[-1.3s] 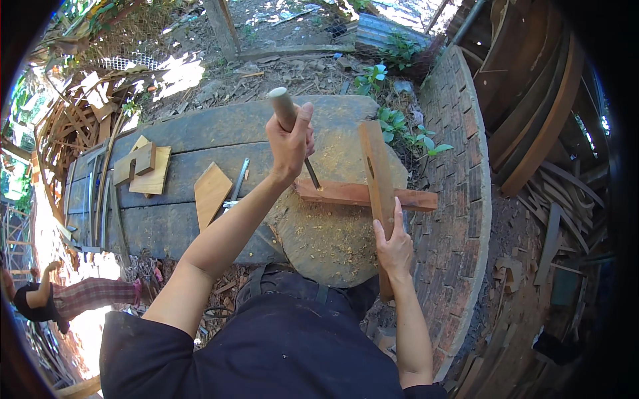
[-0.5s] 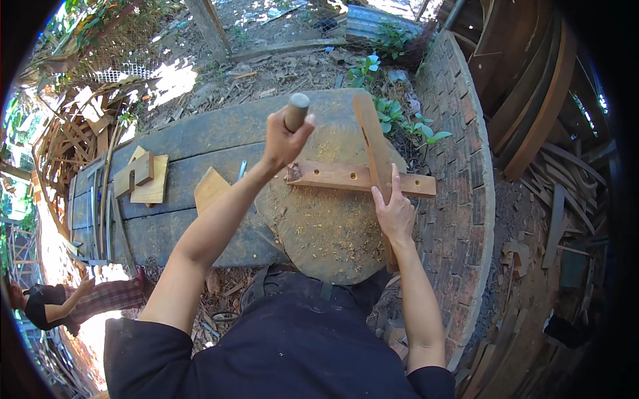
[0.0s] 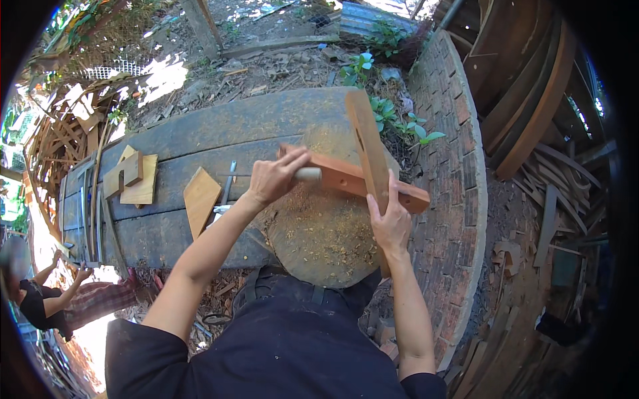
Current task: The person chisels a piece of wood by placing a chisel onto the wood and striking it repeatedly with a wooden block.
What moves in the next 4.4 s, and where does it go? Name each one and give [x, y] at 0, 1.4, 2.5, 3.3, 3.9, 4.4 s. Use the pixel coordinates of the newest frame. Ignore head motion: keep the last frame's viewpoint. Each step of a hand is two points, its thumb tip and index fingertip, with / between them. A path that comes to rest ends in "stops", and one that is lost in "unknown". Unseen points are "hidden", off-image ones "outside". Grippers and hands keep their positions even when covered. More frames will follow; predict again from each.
chisel with wooden handle: [282, 175] [287, 121] [329, 139] [339, 132] [341, 132] [283, 131]
long brown slotted wooden block: [374, 175] [358, 180] [371, 127] [386, 145] [380, 183] [375, 181]
reddish wood piece with holes: [354, 180] [339, 170] stops
left hand: [300, 177]/[307, 159] [303, 85]/[294, 106] [353, 141]/[341, 146] [372, 128]/[363, 130] [370, 126]/[361, 130] [298, 110]/[289, 118]
right hand: [370, 198]/[392, 171] [355, 198]/[374, 171] [402, 156]/[423, 106] [385, 189]/[412, 154] [374, 190]/[395, 166] [370, 191]/[392, 167]

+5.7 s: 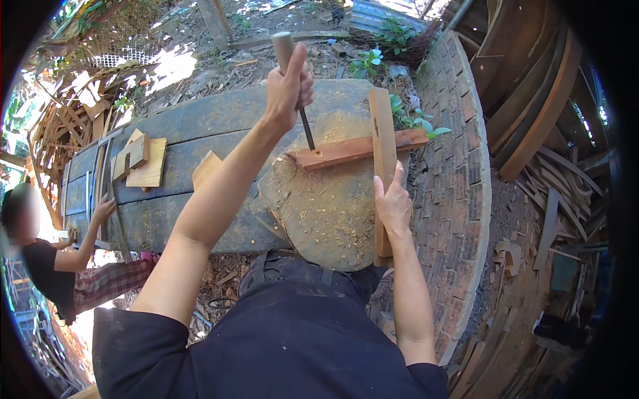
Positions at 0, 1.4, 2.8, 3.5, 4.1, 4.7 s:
chisel with wooden handle: [298, 93] [305, 107] [264, 153] [328, 102] [344, 108] [365, 117]
long brown slotted wooden block: [385, 168] [352, 88] [389, 165] [391, 164] [391, 162] [428, 146]
left hand: [301, 48]/[302, 78] [324, 94]/[314, 94] [221, 123]/[235, 138] [349, 77]/[337, 102] [363, 107]/[352, 119] [384, 127]/[375, 121]
right hand: [377, 179]/[400, 161] [378, 123]/[389, 57] [384, 168]/[404, 147] [385, 169]/[405, 150] [385, 171]/[404, 150] [434, 143]/[446, 113]

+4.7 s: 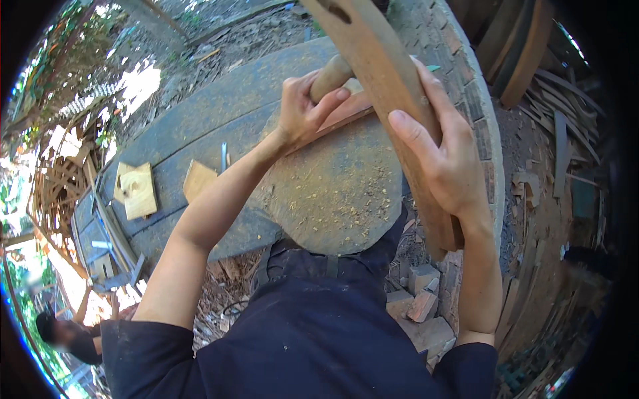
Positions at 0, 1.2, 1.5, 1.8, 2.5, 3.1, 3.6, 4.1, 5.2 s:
chisel with wooden handle: [323, 86] [330, 64] [285, 67] [247, 91] [245, 135] [274, 94] [257, 102] [228, 127] [254, 107]
long brown slotted wooden block: [404, 110] [376, 124] [371, 118] stops
left hand: [349, 92]/[339, 85] [360, 62]/[345, 67] [300, 44]/[297, 62] [231, 51]/[246, 69] [203, 118]/[220, 123] [264, 56]/[279, 81] [248, 81]/[260, 72] [206, 86]/[208, 96] [273, 86]/[261, 98]
right hand: [411, 107]/[420, 59] [368, 126]/[386, 96] stops

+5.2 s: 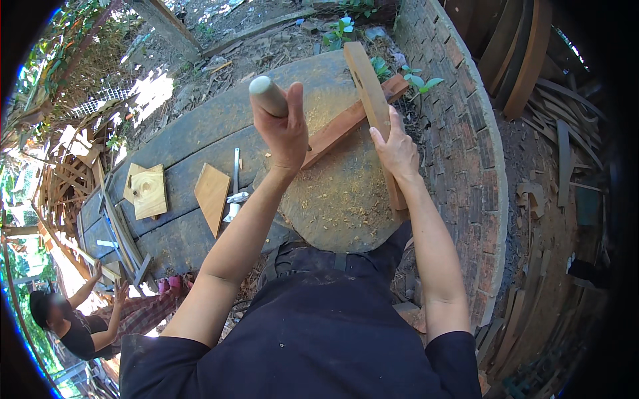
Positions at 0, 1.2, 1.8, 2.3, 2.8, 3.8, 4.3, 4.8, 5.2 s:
chisel with wooden handle: [277, 107] [290, 202] [266, 166] [258, 114] [260, 89] [274, 91] [308, 84] [308, 87] [315, 82]
long brown slotted wooden block: [379, 122] [368, 121] [365, 127] [374, 143] [373, 144] [373, 145] [395, 111] [401, 55] [395, 100]
left hand: [295, 88]/[283, 99] [316, 213]/[303, 199] [304, 160]/[296, 142] [287, 116]/[279, 105] [246, 46]/[257, 63] [263, 53]/[279, 67] [327, 73]/[318, 75] [329, 82]/[326, 68] [336, 66]/[328, 65]
right hand: [375, 130]/[394, 107] [365, 124]/[378, 95] [365, 142]/[380, 112] [374, 162]/[389, 131] [372, 163]/[388, 133] [372, 163]/[388, 133] [397, 121]/[405, 95] [377, 84]/[384, 11] [390, 112]/[406, 81]

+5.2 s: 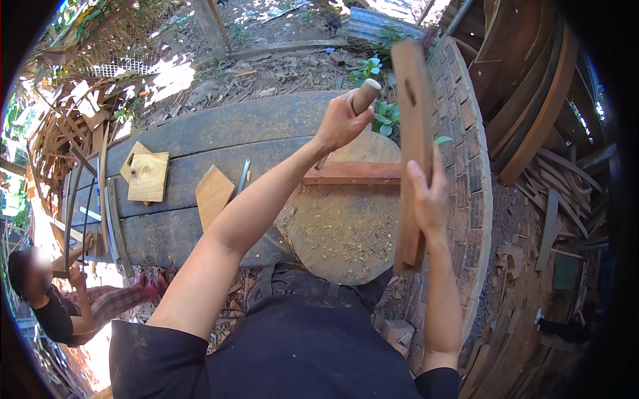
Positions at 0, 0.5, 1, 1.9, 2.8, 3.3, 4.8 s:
chisel with wooden handle: [348, 120] [338, 116] [350, 126] [305, 132] [310, 126] [338, 129] [319, 124]
long brown slotted wooden block: [416, 155] [398, 176] [398, 181] stops
left hand: [371, 110]/[363, 107] [363, 95]/[356, 94] [377, 114]/[368, 113] [329, 135]/[314, 135] [317, 89]/[312, 97] [361, 124]/[346, 120] [345, 105]/[332, 109]
right hand: [411, 165]/[428, 139] [390, 189]/[412, 166] [391, 192]/[412, 171] [389, 193]/[411, 173] [390, 192]/[410, 173] [396, 190]/[415, 172] [390, 194]/[411, 172]

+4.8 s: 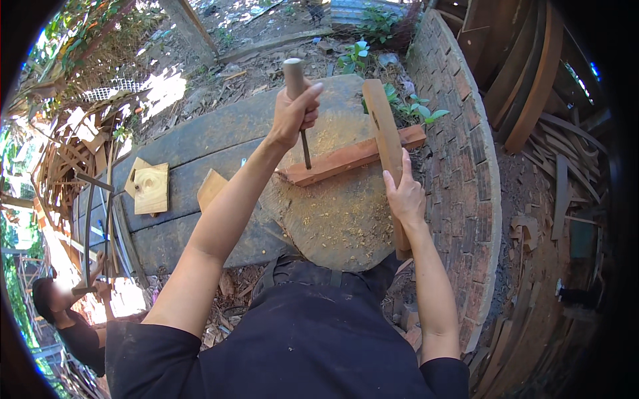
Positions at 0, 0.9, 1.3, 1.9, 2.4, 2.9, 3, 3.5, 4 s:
chisel with wooden handle: [300, 114] [272, 112] [301, 125] [291, 143] [281, 158] [269, 102] [266, 103] [291, 104] [307, 111]
long brown slotted wooden block: [391, 162] [390, 160] [390, 160] [389, 160] [398, 180] stops
left hand: [322, 91]/[311, 97] [235, 74]/[261, 93] [307, 97]/[313, 97] [296, 134]/[281, 128] [305, 169]/[313, 146] [276, 64]/[263, 71] [269, 65]/[255, 76] [306, 85]/[291, 85] [329, 99]/[314, 100]
right hand: [386, 175]/[406, 150] [384, 172]/[404, 149] [384, 171]/[404, 149] [384, 172]/[405, 149] [393, 189]/[413, 167] [394, 198]/[414, 175] stops

